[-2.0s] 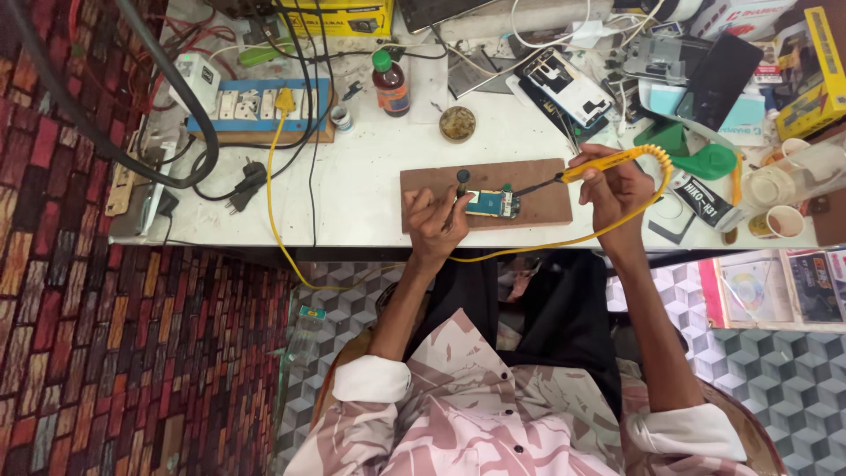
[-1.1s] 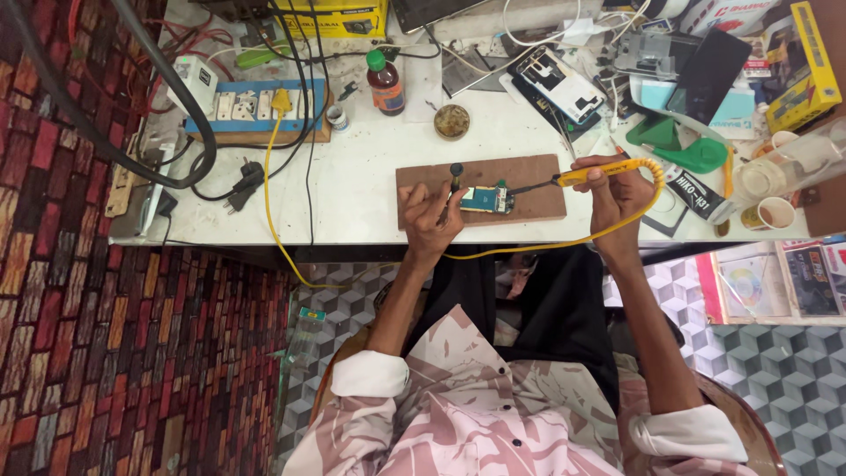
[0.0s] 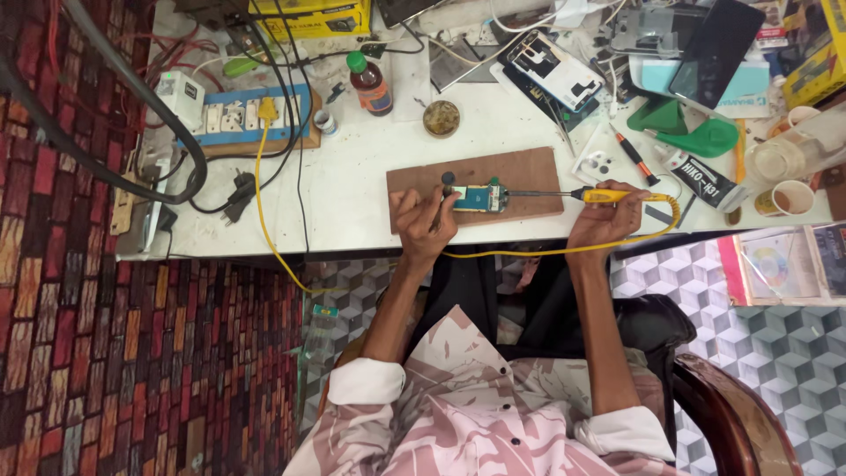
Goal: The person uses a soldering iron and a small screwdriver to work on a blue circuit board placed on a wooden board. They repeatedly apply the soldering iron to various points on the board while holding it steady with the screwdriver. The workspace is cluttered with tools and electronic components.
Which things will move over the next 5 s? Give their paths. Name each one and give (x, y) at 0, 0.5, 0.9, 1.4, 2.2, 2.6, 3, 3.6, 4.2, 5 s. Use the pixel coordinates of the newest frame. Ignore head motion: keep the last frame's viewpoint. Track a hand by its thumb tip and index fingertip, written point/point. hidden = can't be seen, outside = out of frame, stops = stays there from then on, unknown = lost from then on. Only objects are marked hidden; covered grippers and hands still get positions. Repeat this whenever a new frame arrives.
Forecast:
yellow soldering iron: (595, 194) (594, 166) (583, 160) (580, 154) (547, 171) (555, 171) (599, 179) (598, 186) (588, 183) (593, 172)
right hand: (648, 198)/(621, 189) (642, 154)/(619, 151) (627, 141)/(606, 146) (623, 136)/(603, 139) (548, 162)/(560, 158) (564, 156)/(562, 160) (644, 169)/(618, 176) (638, 171)/(615, 181) (624, 165)/(606, 177) (634, 167)/(609, 172)

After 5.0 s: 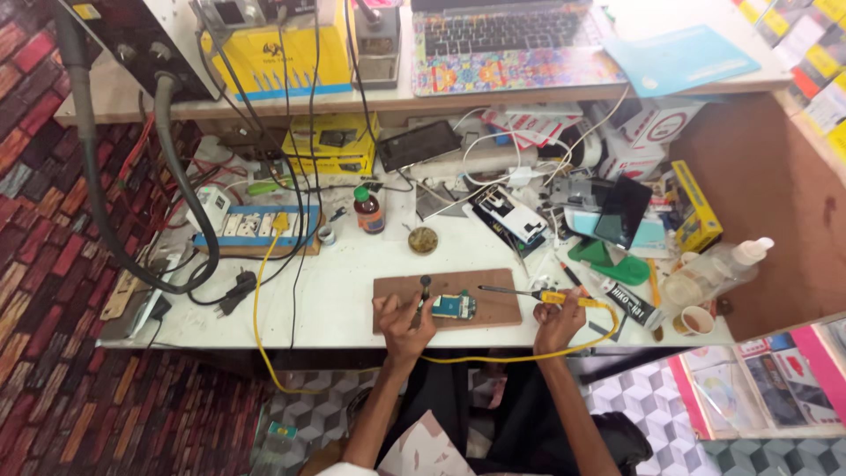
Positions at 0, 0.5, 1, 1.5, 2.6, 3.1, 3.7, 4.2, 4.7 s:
small black and green screwdriver: (423, 295) (453, 311) (459, 308) (463, 295) (418, 276) stops
blue circuit board: (451, 307) (439, 302) (434, 301) (427, 307) (435, 308) stops
left hand: (428, 300)/(423, 294) (453, 318)/(453, 310) (462, 320)/(462, 313) (462, 307)/(465, 299) (425, 290)/(424, 279) (422, 287)/(427, 284) (426, 293)/(425, 285) stops

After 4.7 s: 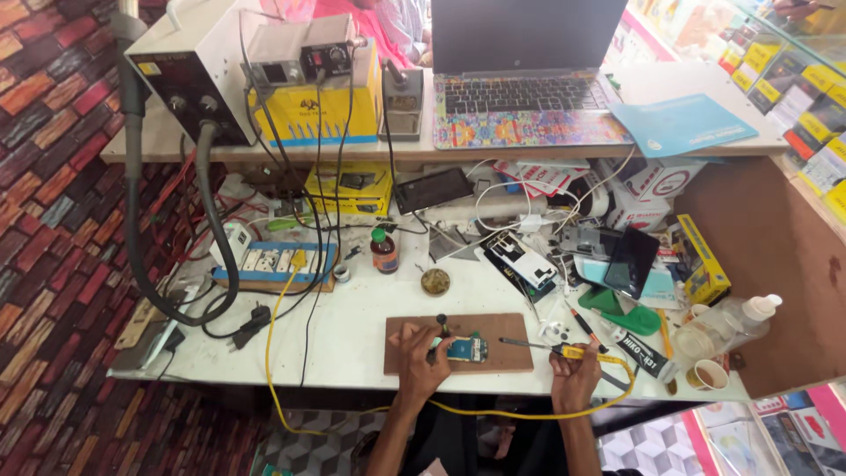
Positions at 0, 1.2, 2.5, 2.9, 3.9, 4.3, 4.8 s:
right hand: (598, 346)/(578, 354) (600, 346)/(577, 351) (604, 352)/(581, 349) (614, 353)/(587, 340) (596, 349)/(572, 357) (598, 350)/(573, 357) (591, 344)/(566, 353)

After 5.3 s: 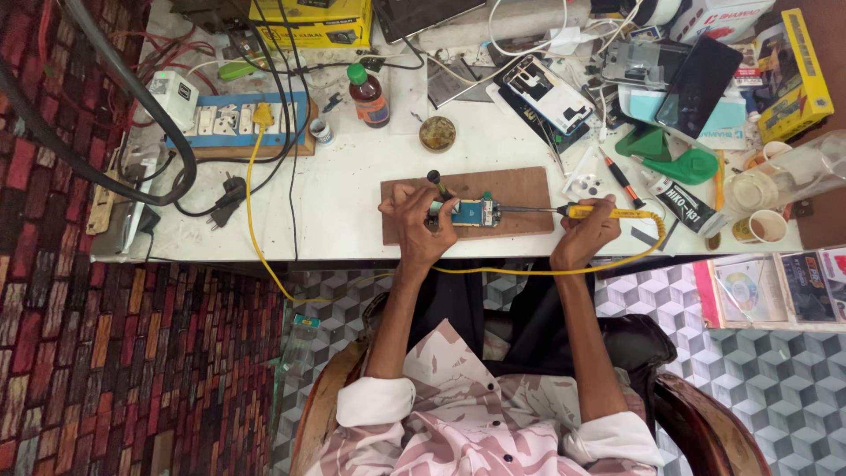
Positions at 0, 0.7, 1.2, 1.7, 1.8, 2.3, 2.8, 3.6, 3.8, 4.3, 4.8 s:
yellow soldering iron: (576, 212) (578, 219) (541, 190) (581, 144) (565, 126) (513, 118) (507, 125) (506, 137) (503, 136) (508, 133) (592, 180)
right hand: (617, 196)/(584, 208) (588, 212)/(587, 213) (518, 202)/(535, 188) (598, 143)/(589, 136) (578, 125)/(572, 119) (521, 118)/(519, 112) (514, 126)/(515, 120) (507, 138)/(508, 130) (508, 138)/(510, 130) (511, 137)/(511, 128) (617, 196)/(605, 176)

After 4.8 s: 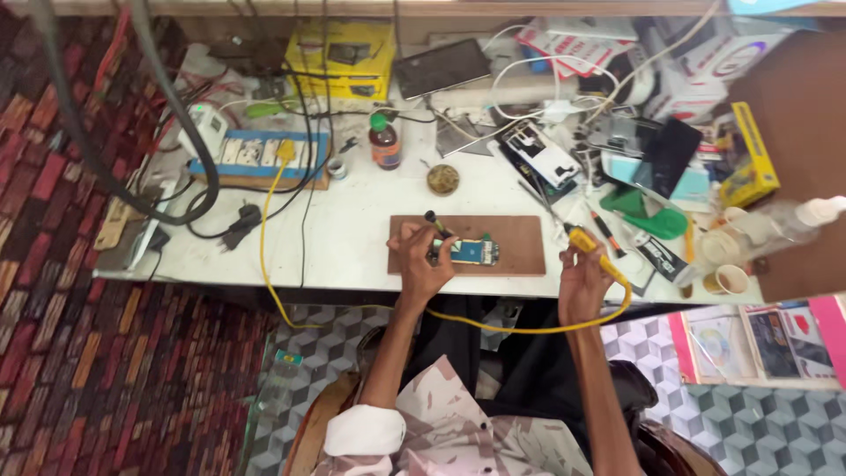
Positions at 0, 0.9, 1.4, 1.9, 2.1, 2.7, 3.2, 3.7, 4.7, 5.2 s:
yellow soldering iron: (579, 239) (575, 273) (577, 273) (575, 271) (574, 269) (578, 270) (577, 273) (575, 271) (587, 271) (589, 280)
small black and green screwdriver: (439, 226) (445, 239) (452, 238) (452, 239) (451, 236) (448, 239) (454, 240) (452, 242) (446, 248) (449, 261)
left hand: (454, 242)/(449, 240) (459, 250)/(460, 246) (463, 251)/(464, 247) (463, 252)/(463, 249) (462, 251)/(463, 249) (462, 251)/(461, 248) (464, 253)/(463, 249) (465, 251)/(464, 249) (460, 258)/(461, 255) (460, 263)/(462, 261)
right hand: (602, 254)/(590, 237) (605, 265)/(586, 273) (605, 266)/(583, 273) (602, 263)/(582, 270) (600, 264)/(580, 270) (602, 265)/(584, 272) (602, 264)/(581, 273) (602, 265)/(581, 273) (616, 266)/(595, 269) (618, 276)/(597, 279)

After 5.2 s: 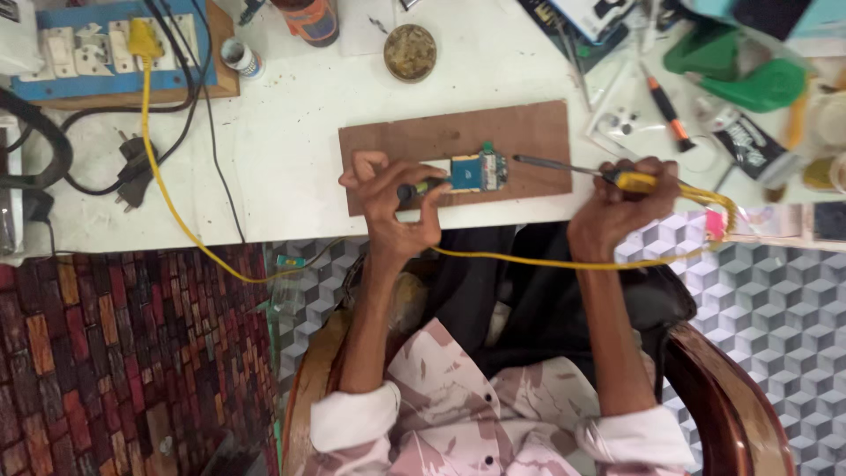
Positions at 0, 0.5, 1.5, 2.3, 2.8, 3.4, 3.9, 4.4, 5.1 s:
yellow soldering iron: (632, 181) (629, 213) (642, 264) (591, 229) (561, 225) (515, 248) (530, 232) (544, 222) (658, 176)
small black and green screwdriver: (418, 189) (416, 241) (418, 274) (416, 261) (415, 234) (420, 212) (404, 190) (419, 195) (420, 196)
blue circuit board: (464, 173) (455, 191) (449, 208) (449, 210) (461, 218) (461, 216) (450, 196) (459, 200) (461, 198)
left hand: (436, 188)/(438, 188) (444, 217)/(436, 214) (449, 247)/(436, 236) (443, 238)/(434, 234) (443, 230)/(441, 221) (442, 209)/(439, 201) (432, 196)/(422, 191) (447, 205)/(437, 196) (446, 205)/(431, 202)
right hand: (680, 176)/(645, 178) (671, 201)/(641, 206) (652, 245)/(661, 248) (618, 211)/(615, 213) (519, 223)/(562, 213) (484, 233)/(522, 234) (498, 234)/(533, 229) (506, 225)/(543, 223) (706, 176)/(672, 174)

